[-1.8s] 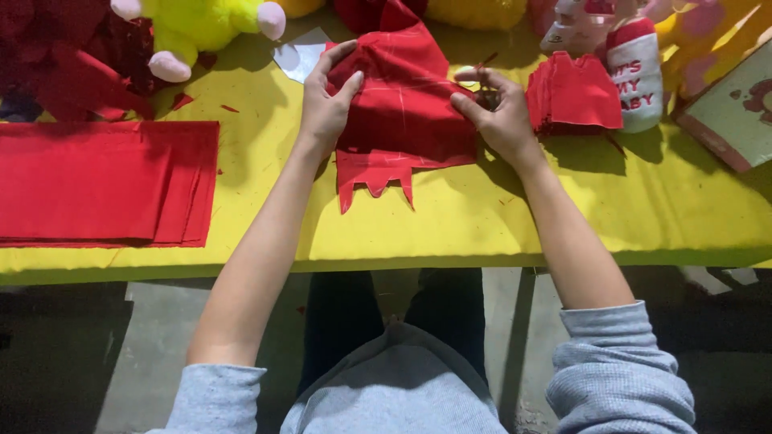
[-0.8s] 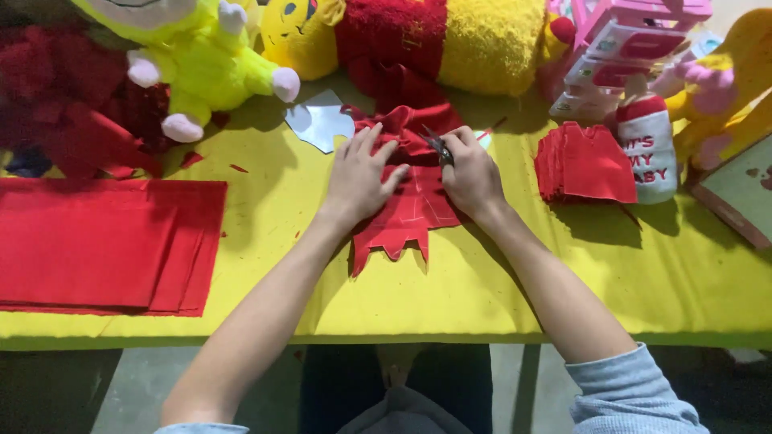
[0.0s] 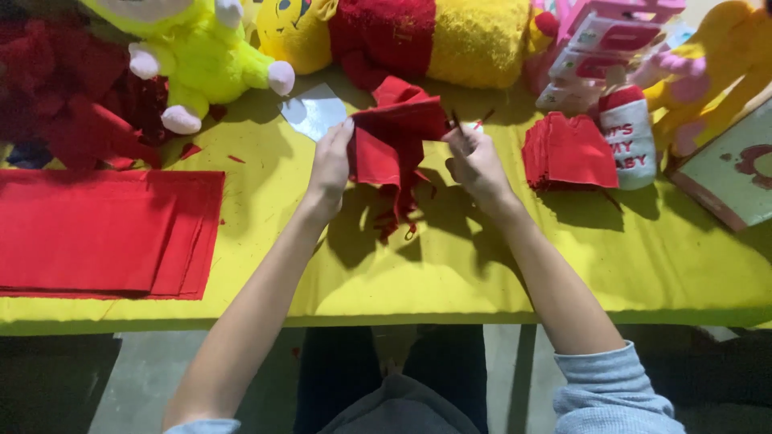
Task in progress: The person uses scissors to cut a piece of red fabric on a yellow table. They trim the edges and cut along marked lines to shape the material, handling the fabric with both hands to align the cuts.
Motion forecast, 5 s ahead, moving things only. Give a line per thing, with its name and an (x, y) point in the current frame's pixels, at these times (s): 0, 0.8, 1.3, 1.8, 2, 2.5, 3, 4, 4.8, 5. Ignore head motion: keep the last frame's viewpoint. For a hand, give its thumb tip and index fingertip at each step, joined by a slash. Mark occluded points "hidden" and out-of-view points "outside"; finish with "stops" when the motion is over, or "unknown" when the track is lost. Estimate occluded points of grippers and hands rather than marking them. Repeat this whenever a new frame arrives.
chalk-marked red fabric: (393, 142) (404, 171) (432, 181) (408, 199) (402, 197) (406, 189) (398, 164) (402, 173) (402, 164) (395, 159)
small black scissors: (460, 133) (489, 95) (465, 140) (450, 168) (444, 146) (472, 151) (479, 145) (451, 157) (463, 137) (465, 143)
left hand: (353, 118)/(367, 129) (380, 132)/(357, 167) (382, 175)/(380, 190) (372, 172)/(351, 158) (367, 173)/(370, 135) (363, 160)/(343, 127) (347, 130)/(327, 69) (359, 147)/(358, 119) (364, 154)/(352, 89) (359, 136)/(338, 78)
right hand: (445, 138)/(440, 146) (471, 141)/(464, 140) (486, 29)/(485, 25) (456, 184)/(469, 179) (450, 160)/(451, 148) (448, 156)/(455, 134) (463, 135)/(461, 117) (454, 168)/(444, 147) (463, 138)/(451, 113) (451, 137)/(447, 114)

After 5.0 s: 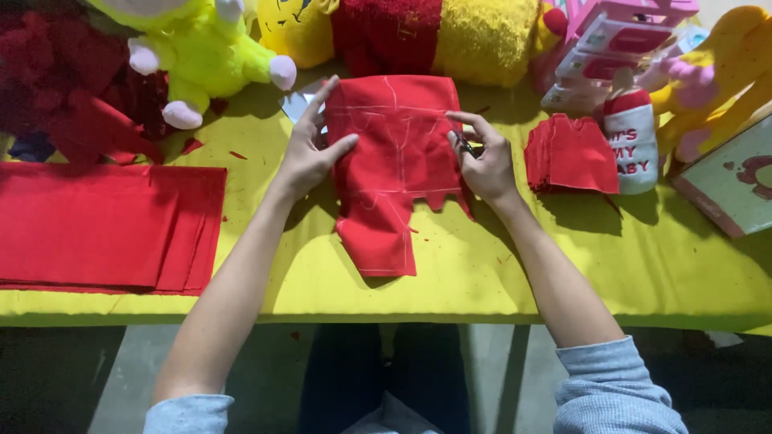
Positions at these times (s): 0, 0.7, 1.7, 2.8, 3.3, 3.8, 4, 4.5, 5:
chalk-marked red fabric: (393, 159) (396, 157) (399, 132) (401, 152) (387, 194) (385, 198) (384, 190) stops
small black scissors: (464, 145) (462, 153) (440, 141) (440, 156) (430, 239) (438, 238) (431, 229) (426, 203) (429, 207)
left hand: (358, 136)/(337, 77) (359, 156)/(334, 114) (390, 161)/(407, 143) (399, 164)/(389, 146) (382, 239)/(370, 200) (380, 246)/(363, 197) (384, 233)/(374, 187) (386, 228)/(384, 183) (384, 235)/(383, 186)
right hand: (450, 138)/(447, 115) (460, 139)/(448, 156) (432, 142)/(416, 146) (434, 162)/(410, 160) (435, 244)/(415, 255) (446, 237)/(452, 268) (431, 232)/(436, 261) (430, 205)/(436, 233) (434, 213)/(428, 232)

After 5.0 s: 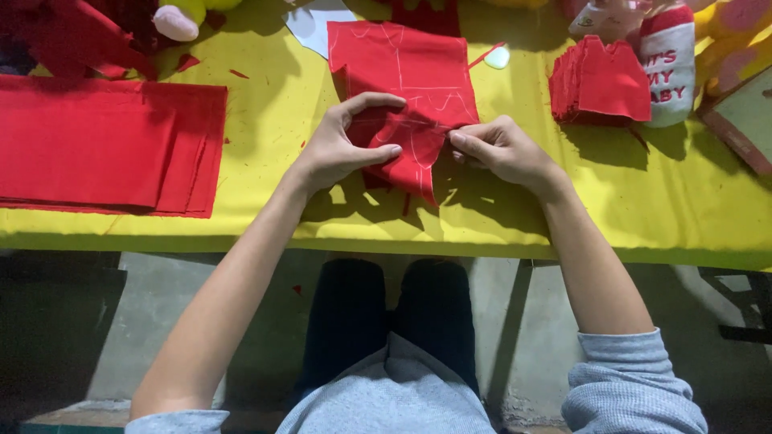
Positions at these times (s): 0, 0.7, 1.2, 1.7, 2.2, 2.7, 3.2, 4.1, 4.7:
chalk-marked red fabric: (403, 102) (405, 101) (403, 102) (392, 90) (390, 85) (403, 93) (426, 107) (401, 115) (407, 105)
small black scissors: (449, 133) (448, 135) (445, 139) (456, 122) (454, 122) (470, 114) (498, 122) (474, 120) (469, 123)
left hand: (403, 154)/(404, 99) (403, 146)/(396, 89) (402, 142)/(387, 76) (392, 118)/(348, 48) (385, 109)/(340, 49) (406, 127)/(346, 86) (473, 123)/(477, 70) (402, 128)/(387, 65) (436, 118)/(429, 108)
right hand: (453, 140)/(447, 161) (451, 141)/(445, 163) (450, 145)/(439, 163) (458, 123)/(468, 158) (457, 124)/(452, 151) (460, 122)/(452, 129) (475, 138)/(463, 130) (449, 129)/(453, 130) (453, 130)/(450, 126)

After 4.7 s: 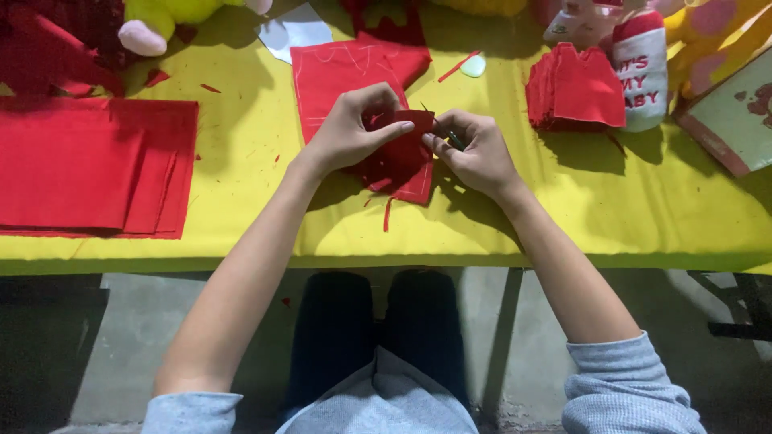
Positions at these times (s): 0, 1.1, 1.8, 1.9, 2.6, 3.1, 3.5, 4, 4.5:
chalk-marked red fabric: (380, 115) (370, 126) (363, 128) stops
small black scissors: (444, 131) (433, 135) (431, 143) stops
left hand: (409, 127)/(402, 117) (407, 144)/(412, 121) (405, 154)/(414, 131) (405, 153)/(414, 132) (408, 153)/(417, 130) (407, 151)/(417, 130) (412, 154)/(421, 126) (416, 160)/(427, 130) (420, 160)/(431, 131)
right hand: (428, 138)/(424, 135) (436, 141)/(448, 168) (433, 146)/(449, 170) (433, 147)/(449, 171) (432, 148)/(428, 162) (431, 148)/(429, 163) (437, 149)/(420, 143) stops

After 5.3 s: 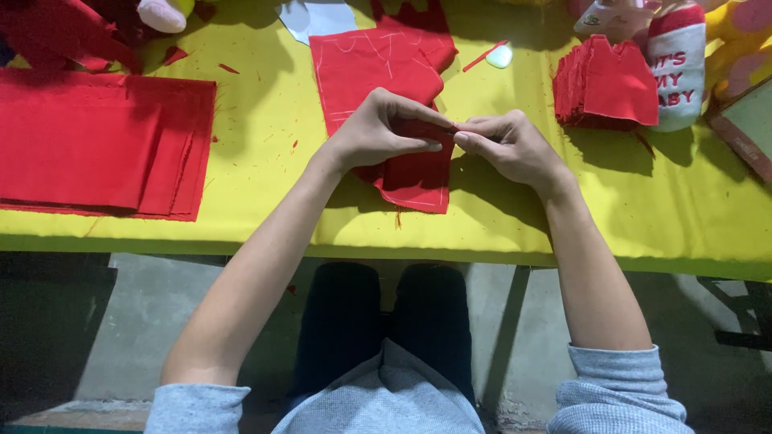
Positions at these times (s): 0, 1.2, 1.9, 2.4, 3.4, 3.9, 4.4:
chalk-marked red fabric: (391, 118) (394, 120) (396, 92) (401, 91) (400, 92) (401, 90) (397, 97)
small black scissors: (456, 133) (457, 135) (467, 77) (469, 106) (456, 107) (451, 111) (451, 121)
left hand: (444, 153)/(457, 123) (446, 161)/(462, 130) (413, 86)/(408, 61) (426, 105)/(441, 85) (428, 117)/(443, 87) (426, 118)/(444, 86) (424, 121)/(443, 93)
right hand: (455, 139)/(437, 132) (454, 144)/(437, 139) (473, 79)/(455, 93) (456, 111)/(448, 107) (466, 111)/(460, 129) (463, 116)/(447, 122) (463, 126)/(447, 120)

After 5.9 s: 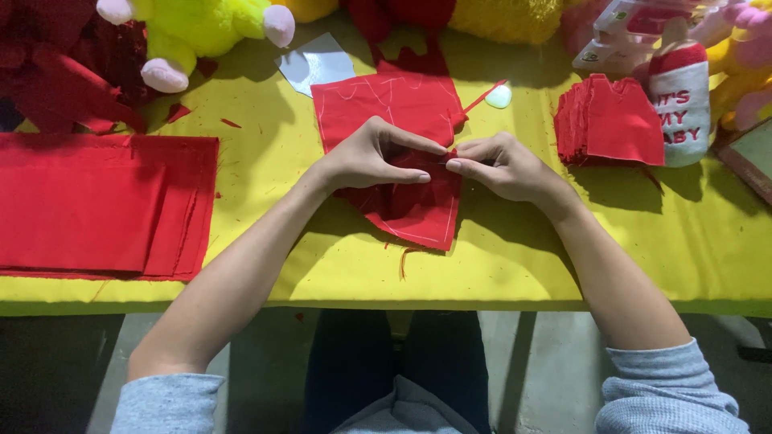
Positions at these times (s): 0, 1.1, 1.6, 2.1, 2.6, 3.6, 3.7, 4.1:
left hand: (427, 180)/(446, 148) (430, 181)/(450, 145) (431, 181)/(451, 141) (434, 180)/(454, 141) (417, 165)/(421, 127) (421, 162)/(428, 139) stops
right hand: (454, 166)/(446, 179) (451, 167)/(444, 180) (452, 170)/(441, 175) (448, 171)/(438, 177) (457, 156)/(450, 167) (458, 158)/(440, 147) (457, 158)/(439, 147) (448, 161)/(428, 151)

